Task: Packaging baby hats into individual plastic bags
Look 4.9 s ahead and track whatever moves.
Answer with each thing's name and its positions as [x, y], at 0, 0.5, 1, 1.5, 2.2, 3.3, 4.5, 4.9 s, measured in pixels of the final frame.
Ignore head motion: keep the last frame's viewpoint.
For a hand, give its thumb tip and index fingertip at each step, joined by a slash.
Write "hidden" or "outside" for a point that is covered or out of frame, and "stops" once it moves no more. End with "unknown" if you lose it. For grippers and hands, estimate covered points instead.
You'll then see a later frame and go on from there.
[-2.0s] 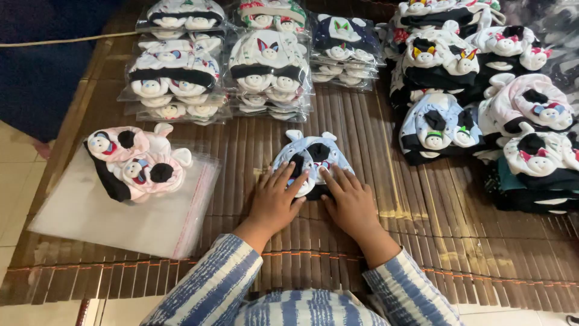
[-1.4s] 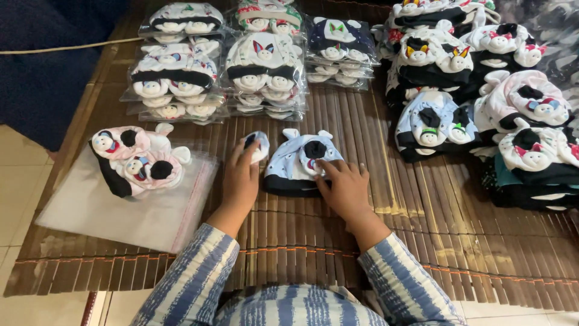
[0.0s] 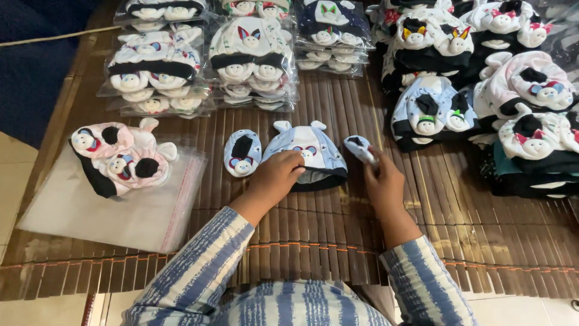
light blue baby bootie: [242, 153] [242, 153] [242, 153] [242, 153] [238, 157] [363, 160] hidden [286, 183]
light blue baby bootie: [360, 150] [309, 171] [316, 177] [324, 183] stops
left hand: [303, 170]/[304, 165] [295, 148]/[295, 148] [306, 162]/[308, 163] [291, 177]/[304, 156] [289, 181]/[298, 165] [293, 179]/[290, 171] [270, 167]/[278, 162] [267, 178]/[263, 159]
right hand: [368, 166]/[370, 150] [309, 191]/[298, 178] [322, 186]/[325, 172] [327, 183]/[328, 169] [246, 188]/[235, 150] [378, 166]/[378, 150] [276, 201]/[276, 183] [331, 175]/[328, 157]

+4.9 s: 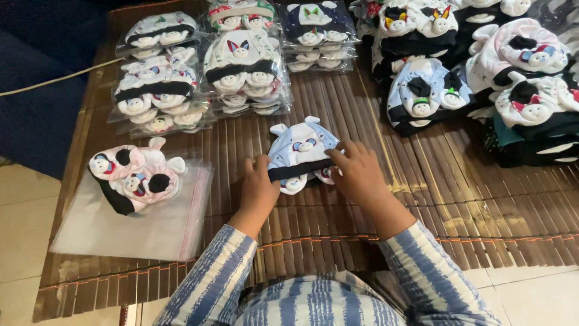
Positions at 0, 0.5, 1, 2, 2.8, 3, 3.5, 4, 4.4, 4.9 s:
clear plastic bag: [136, 220] [136, 220] [136, 220] [136, 220] [136, 220] [136, 220] [156, 227] [250, 209] [239, 196] [229, 183]
left hand: [273, 181]/[267, 163] [262, 171]/[269, 161] [273, 184]/[274, 172] [284, 160]/[280, 141] [160, 218]/[156, 220] [162, 220]/[159, 221] [168, 219]/[166, 204] [170, 221]/[166, 202] [249, 205]/[240, 189] [252, 192]/[234, 186]
right hand: [334, 169]/[329, 152] [345, 169]/[340, 159] [342, 168]/[346, 167] [304, 159]/[298, 137] [245, 180]/[245, 155] [187, 226]/[175, 196] [197, 200]/[190, 206] [313, 173]/[296, 173] [325, 173]/[328, 166] [332, 158]/[352, 156]

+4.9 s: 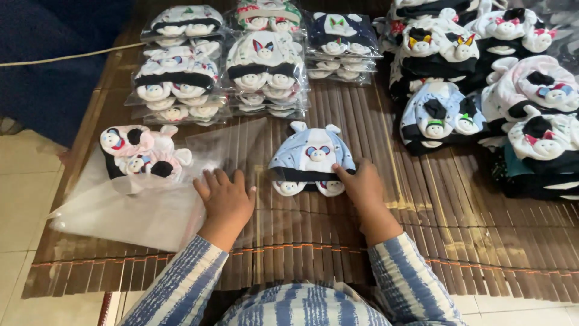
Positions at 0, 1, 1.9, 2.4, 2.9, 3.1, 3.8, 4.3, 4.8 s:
light blue baby hat with ears: [313, 156] [373, 168] [352, 159] [356, 158] [361, 161] [361, 161] [386, 163] [372, 201] [389, 208]
light blue baby bootie: [289, 187] [359, 202] hidden hidden hidden hidden hidden hidden hidden
light blue baby bootie: [330, 187] [400, 194] hidden hidden hidden hidden hidden hidden hidden
clear plastic bag: [231, 177] [277, 174] [279, 171] [278, 172] [286, 175] [287, 174] [289, 166] [281, 167] [286, 167]
left hand: [252, 188]/[235, 180] [326, 195]/[343, 177] [343, 190]/[347, 175] [331, 205]/[329, 181] [296, 220]/[296, 207] [299, 235]/[309, 212] [305, 202]/[311, 194] [302, 192]/[306, 172] [311, 203]/[310, 178]
right hand: [336, 165]/[356, 166] [385, 174]/[410, 161] [348, 201]/[361, 159] [359, 188]/[375, 162] [365, 190]/[384, 162] [368, 190]/[385, 161] [391, 182]/[422, 158] [387, 228]/[409, 187] [410, 232]/[426, 192]

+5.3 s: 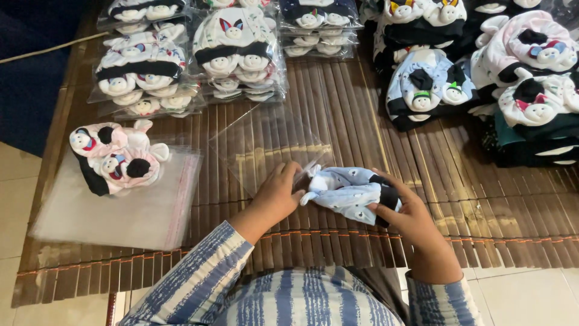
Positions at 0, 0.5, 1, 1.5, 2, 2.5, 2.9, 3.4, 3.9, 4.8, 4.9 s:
light blue baby hat with ears: [353, 194] [336, 184] [325, 178] [317, 172] [321, 167] [307, 145] [300, 151] [299, 143] [298, 123] stops
clear plastic bag: [270, 152] [271, 154] [277, 156] [272, 155] [292, 154] [291, 139] [292, 141] [287, 142] [292, 136] [300, 135] [300, 134]
left hand: [302, 193]/[298, 172] [296, 174]/[299, 167] [311, 177]/[313, 164] [316, 180]/[317, 165] [327, 194]/[333, 176] [332, 191]/[337, 175] [318, 187]/[323, 168] [324, 185]/[326, 170] [327, 181]/[330, 168] [281, 182]/[286, 159] [282, 181]/[285, 159]
right hand: [364, 212]/[371, 176] [347, 212]/[357, 172] [328, 206]/[348, 171] [323, 201]/[344, 169] [333, 198]/[356, 171] [331, 175]/[344, 156] [326, 199]/[324, 187] [303, 190]/[297, 165] [294, 174]/[289, 154] [290, 171]/[291, 142] [295, 174]/[297, 147]

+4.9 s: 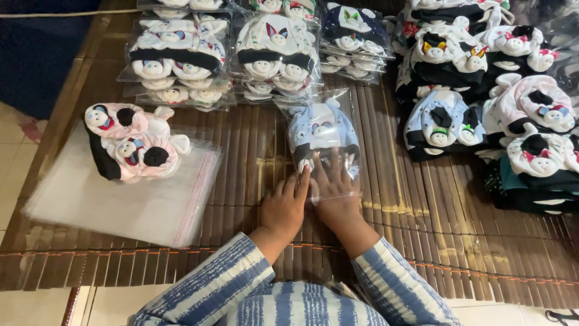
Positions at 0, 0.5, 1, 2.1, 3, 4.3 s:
light blue baby hat with ears: [323, 132] [321, 140] [326, 140] [338, 147] [337, 147] [361, 155]
light blue baby bootie: [305, 165] [306, 173] [302, 173] [310, 172] [310, 176] [338, 133]
light blue baby bootie: [350, 166] [339, 168] [338, 172] [346, 178] [348, 180] [380, 143]
clear plastic bag: [324, 145] [320, 153] [325, 157] [329, 169] [334, 171] [364, 138]
left hand: [302, 188]/[311, 167] [303, 173]/[279, 157] [296, 158]/[284, 153] [307, 162]/[292, 156] [300, 155]/[287, 151] [328, 127]/[326, 121]
right hand: [312, 182]/[317, 156] [378, 161]/[376, 166] [354, 160]/[357, 159] [365, 178]/[368, 168] [369, 172]/[376, 170] [424, 143]/[425, 134]

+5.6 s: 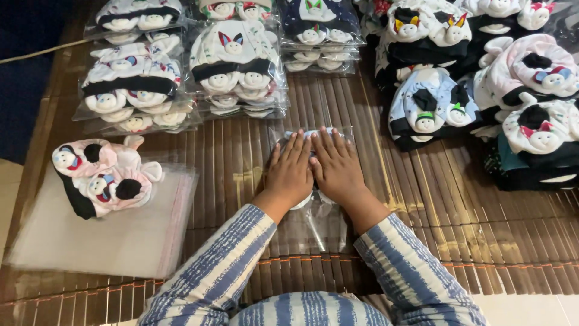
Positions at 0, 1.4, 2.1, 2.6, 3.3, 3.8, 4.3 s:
left hand: [307, 169]/[309, 138] [313, 170]/[292, 136] [276, 203]/[267, 200] [274, 207]/[274, 205] [274, 213]/[274, 208] [274, 212]/[275, 205] [273, 206]/[276, 202]
right hand: [314, 161]/[314, 136] [320, 165]/[328, 135] [366, 209]/[367, 195] [361, 218]/[361, 214] [363, 221]/[361, 216] [360, 220]/[358, 213] [362, 216]/[358, 209]

